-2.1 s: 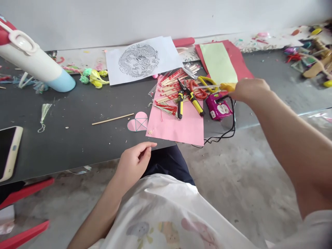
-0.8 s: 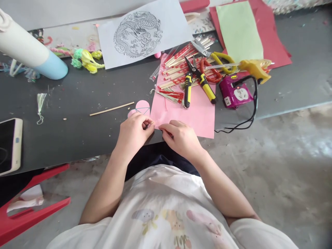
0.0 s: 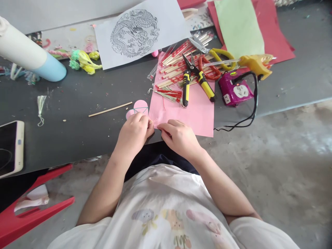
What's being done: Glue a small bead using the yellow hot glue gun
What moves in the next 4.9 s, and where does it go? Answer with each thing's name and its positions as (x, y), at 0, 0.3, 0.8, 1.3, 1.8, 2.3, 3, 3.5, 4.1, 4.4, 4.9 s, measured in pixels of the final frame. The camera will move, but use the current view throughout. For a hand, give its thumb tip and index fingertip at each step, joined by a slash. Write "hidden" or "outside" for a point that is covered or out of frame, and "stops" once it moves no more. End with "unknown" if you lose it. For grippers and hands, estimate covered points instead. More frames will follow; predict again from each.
small pale bead cluster: (151, 123) (151, 123) (151, 123) (151, 123) (150, 125) (153, 119) (158, 113) (159, 112) (160, 117) (160, 117) (164, 115)
pink paper sheet: (183, 103) (183, 103) (183, 103) (183, 103) (180, 102) (179, 99) (180, 96) (180, 96) (180, 98) stops
left hand: (151, 123)/(149, 125) (152, 123)/(150, 124) (143, 129)/(143, 126) (136, 134)/(139, 136) (139, 134)/(143, 136) (152, 120)/(155, 125) (155, 115)/(159, 120) (155, 115)/(158, 121) (158, 110)/(158, 123) (159, 111)/(159, 122) (161, 108)/(161, 121)
right hand: (165, 130)/(158, 130) (165, 130)/(158, 130) (165, 129)/(158, 128) (151, 125)/(152, 123) (153, 124)/(153, 125) (154, 121)/(156, 120) (161, 114)/(160, 114) (159, 111)/(159, 115) (160, 119)/(161, 116) (159, 119)/(161, 116) (162, 118)/(164, 115)

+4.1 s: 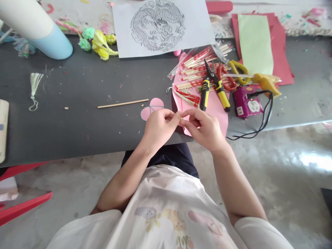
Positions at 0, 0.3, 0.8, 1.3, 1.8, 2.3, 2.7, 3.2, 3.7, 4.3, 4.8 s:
small pale bead cluster: (181, 119) (181, 119) (186, 118) (188, 117) (190, 117) (192, 119) (197, 121) (209, 146) (206, 152) (213, 144) (211, 134)
left hand: (183, 112)/(178, 124) (182, 113)/(179, 124) (188, 111)/(182, 123) (188, 111)/(182, 123) (188, 113)/(184, 123) (189, 113)/(188, 110) (176, 124)/(179, 123) (194, 148)/(194, 133) (206, 158)/(197, 161) (187, 117)/(181, 122) (208, 137)/(211, 135)
right hand: (181, 121)/(181, 118) (181, 121)/(182, 118) (184, 120)/(186, 118) (187, 119)/(185, 116) (189, 120)/(189, 118) (191, 122)/(190, 119) (198, 124)/(192, 121) (216, 152)/(201, 145) (214, 160)/(200, 154) (220, 149)/(204, 144) (219, 137)/(205, 140)

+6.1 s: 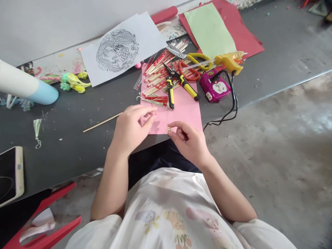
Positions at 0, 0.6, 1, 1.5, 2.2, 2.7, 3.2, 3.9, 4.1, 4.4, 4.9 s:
small pale bead cluster: (169, 129) (161, 131) (161, 132) (160, 134) (158, 134) (156, 134) (158, 133) (148, 134) (148, 134) (149, 137) (151, 140)
left hand: (154, 117)/(157, 110) (162, 130)/(163, 132) (161, 132)/(161, 134) (161, 136)/(159, 133) (159, 135)/(157, 129) (157, 135)/(156, 129) (159, 134)/(153, 126) (153, 137)/(146, 129) (151, 137)/(143, 129) (151, 139)/(141, 130) (151, 141)/(144, 131)
right hand: (170, 132)/(167, 128) (165, 132)/(163, 130) (164, 132)/(162, 133) (163, 133)/(161, 134) (170, 127)/(170, 132) (163, 132)/(162, 135) (164, 131)/(163, 135) (176, 120)/(179, 124) (169, 119)/(175, 125) (164, 126)/(162, 127) (151, 137)/(152, 139)

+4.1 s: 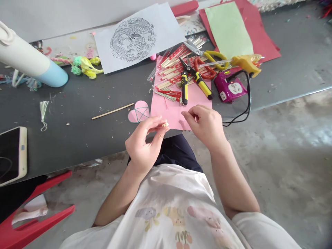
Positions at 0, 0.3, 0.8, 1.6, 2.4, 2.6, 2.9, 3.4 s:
small pale bead cluster: (165, 124) (167, 127) (168, 131) (165, 128) (169, 130) stops
left hand: (168, 128)/(162, 118) (169, 129)/(159, 120) (170, 131)/(161, 121) (168, 131)/(157, 118) (171, 131)/(155, 117) (171, 131)/(153, 119) (171, 135)/(155, 120) (172, 132)/(156, 120)
right hand: (183, 113)/(188, 120) (181, 119)/(179, 120) (170, 127)/(170, 130) (183, 113)/(186, 122) (170, 135)/(171, 130) (172, 132)/(170, 129) (169, 129)/(171, 131) (169, 127)/(170, 129)

